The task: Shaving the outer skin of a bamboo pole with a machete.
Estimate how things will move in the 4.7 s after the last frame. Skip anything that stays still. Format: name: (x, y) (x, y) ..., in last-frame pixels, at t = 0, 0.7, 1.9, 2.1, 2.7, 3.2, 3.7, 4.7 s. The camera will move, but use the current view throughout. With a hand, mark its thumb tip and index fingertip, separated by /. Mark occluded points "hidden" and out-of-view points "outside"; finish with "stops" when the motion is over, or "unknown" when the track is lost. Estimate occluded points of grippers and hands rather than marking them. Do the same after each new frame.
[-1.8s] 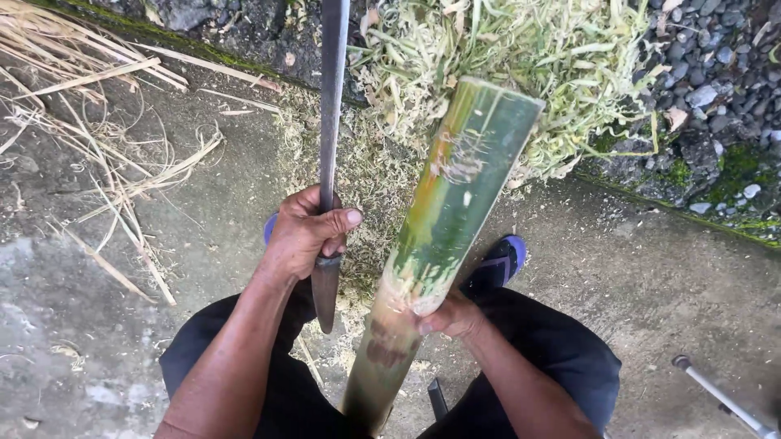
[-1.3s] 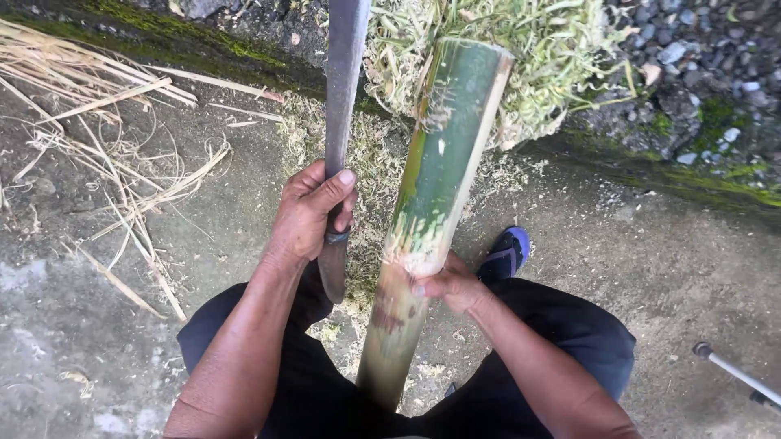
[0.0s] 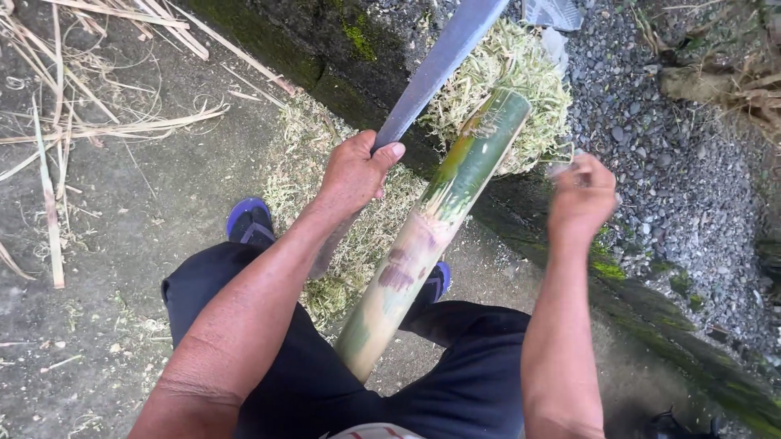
machete with wooden handle: (395, 127) (390, 125) (449, 111) (458, 82) (451, 100) (386, 211) (452, 111) (420, 146)
left hand: (402, 147)/(392, 163) (399, 146)/(392, 157) (456, 118)/(412, 114) (475, 94)/(432, 84) (471, 110)/(423, 101) (389, 216)/(342, 210) (468, 120)/(425, 111) (438, 159)/(391, 149)
right hand: (557, 170)/(570, 160) (490, 138)/(487, 144) (542, 133)/(552, 128) (546, 124)/(569, 116) (534, 143)/(550, 140) (464, 240)/(478, 237) (529, 156)/(543, 159) (494, 191)/(510, 189)

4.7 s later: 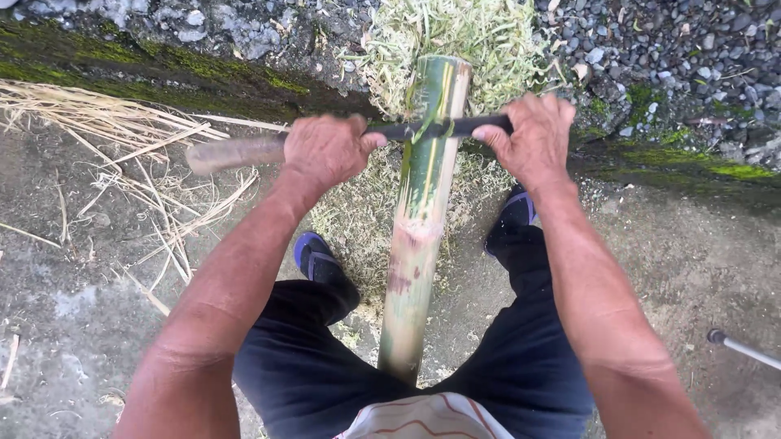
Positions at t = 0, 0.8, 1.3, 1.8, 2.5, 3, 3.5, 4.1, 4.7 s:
machete with wooden handle: (372, 134) (391, 70) (381, 148) (375, 163) (371, 98) (363, 173) (360, 228) (372, 124) (372, 100)
left hand: (387, 138)/(353, 150) (399, 75)/(363, 83) (386, 155)/(350, 167) (382, 169)/(349, 174) (385, 103)/(352, 109) (377, 176)/(346, 185) (366, 225)/(335, 228) (383, 123)/(341, 139) (382, 107)/(349, 119)
right hand: (471, 139)/(502, 126) (486, 74)/(518, 62) (472, 150)/(501, 144) (469, 162)/(492, 143) (470, 98)/(498, 86) (462, 171)/(488, 157) (454, 223)/(474, 208) (469, 120)/(496, 116) (475, 90)/(508, 77)

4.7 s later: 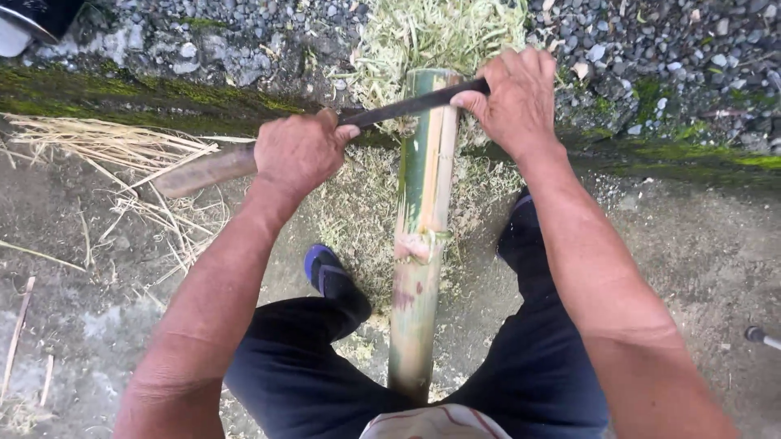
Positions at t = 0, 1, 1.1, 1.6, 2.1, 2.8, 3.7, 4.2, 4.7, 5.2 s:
machete with wooden handle: (348, 124) (347, 168) (349, 144) (351, 146) (346, 200) (355, 221) (358, 208) (357, 88) (366, 205) (361, 232)
left hand: (356, 131)/(327, 144) (357, 172)/(332, 176) (354, 141)/(325, 160) (361, 151)/(329, 166) (356, 201)/(328, 207) (358, 232)/(339, 233) (359, 211)/(333, 221) (359, 96)/(335, 102) (364, 212)/(340, 219) (362, 237)/(334, 237)
right hand: (450, 107)/(485, 90) (446, 153)/(470, 132) (446, 117)/(474, 116) (452, 127)/(480, 116) (445, 186)/(472, 170) (445, 222)/(467, 203) (439, 208)/(465, 194) (442, 81)/(471, 63) (440, 208)/(469, 189) (450, 208)/(478, 202)

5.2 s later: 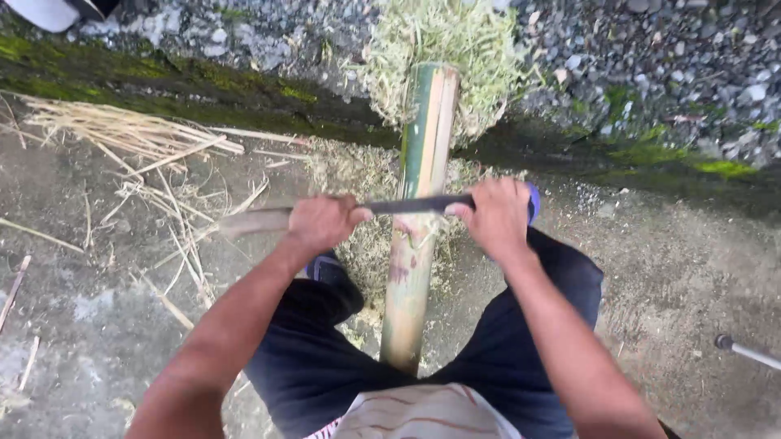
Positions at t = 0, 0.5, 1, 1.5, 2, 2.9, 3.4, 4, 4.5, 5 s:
machete with wooden handle: (372, 209) (375, 183) (382, 153) (385, 215) (390, 194) (370, 125) (375, 178) (380, 176) (368, 218) (369, 183)
left hand: (373, 212)/(346, 214) (387, 186)/(364, 190) (386, 157)/(358, 165) (390, 221)/(363, 220) (390, 201)/(363, 211) (377, 128)/(350, 138) (381, 181)/(355, 188) (389, 179)/(363, 186) (373, 207)/(349, 211) (376, 183)/(347, 190)
right hand: (455, 190)/(481, 186) (460, 191)/(482, 185) (577, 224)/(612, 202) (589, 261)/(625, 249) (593, 262)/(626, 249) (451, 121)/(474, 112) (453, 182)/(480, 179) (454, 180)/(484, 177) (446, 215)/(466, 208) (447, 187)/(467, 177)

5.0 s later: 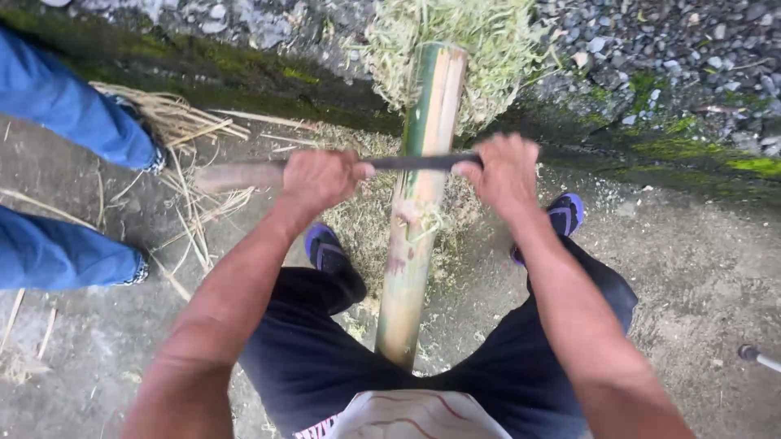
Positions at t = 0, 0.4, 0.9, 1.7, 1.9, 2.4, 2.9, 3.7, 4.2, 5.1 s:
machete with wooden handle: (370, 165) (370, 158) (369, 188) (364, 159) (365, 173) (383, 201) (376, 178) (383, 180) (364, 159) (406, 212)
left hand: (377, 164)/(346, 170) (376, 167)/(351, 166) (373, 181)/(345, 186) (369, 174)/(348, 183) (365, 179)/(346, 182) (380, 192)/(363, 192) (382, 192)/(366, 192) (383, 193)/(368, 197) (374, 170)/(360, 181) (396, 223)/(380, 225)
right hand: (453, 171)/(476, 161) (448, 169)/(473, 168) (452, 189)/(475, 171) (440, 152)/(466, 139) (450, 178)/(471, 158) (545, 187)/(584, 156) (532, 215)/(561, 189) (533, 225)/(562, 199) (530, 229)/(558, 203) (470, 212)/(475, 190)

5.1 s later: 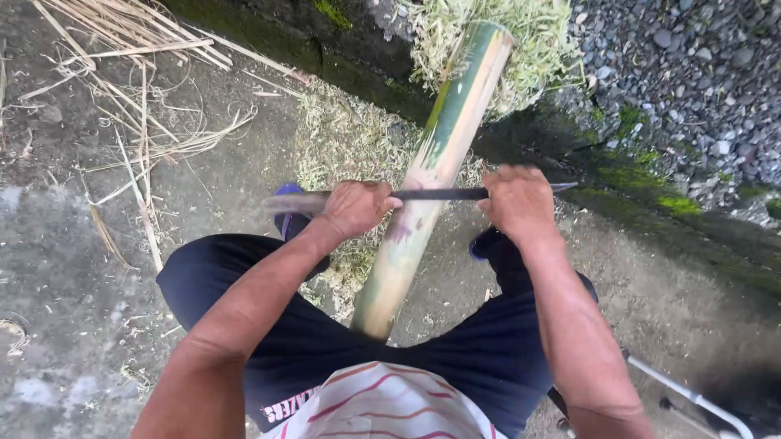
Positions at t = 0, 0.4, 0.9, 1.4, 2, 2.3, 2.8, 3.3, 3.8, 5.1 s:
machete with wooden handle: (415, 195) (398, 212) (395, 202) (397, 190) (413, 135) (406, 157) (404, 159) (409, 157) (409, 160) (396, 235)
left hand: (401, 203)/(380, 202) (342, 207)/(337, 191) (347, 179)/(337, 179) (344, 163)/(342, 164) (348, 139)/(348, 136) (348, 157)/(348, 148) (351, 164)/(353, 148) (346, 174)/(344, 160) (350, 174)/(350, 165) (337, 221)/(333, 214)
right hand: (480, 209)/(488, 189) (487, 235)/(481, 216) (481, 224)/(480, 212) (485, 220)/(485, 214) (494, 170)/(514, 159) (478, 196)/(509, 192) (469, 203)/(499, 198) (480, 189)/(504, 177) (478, 184)/(506, 173) (485, 255)/(486, 232)

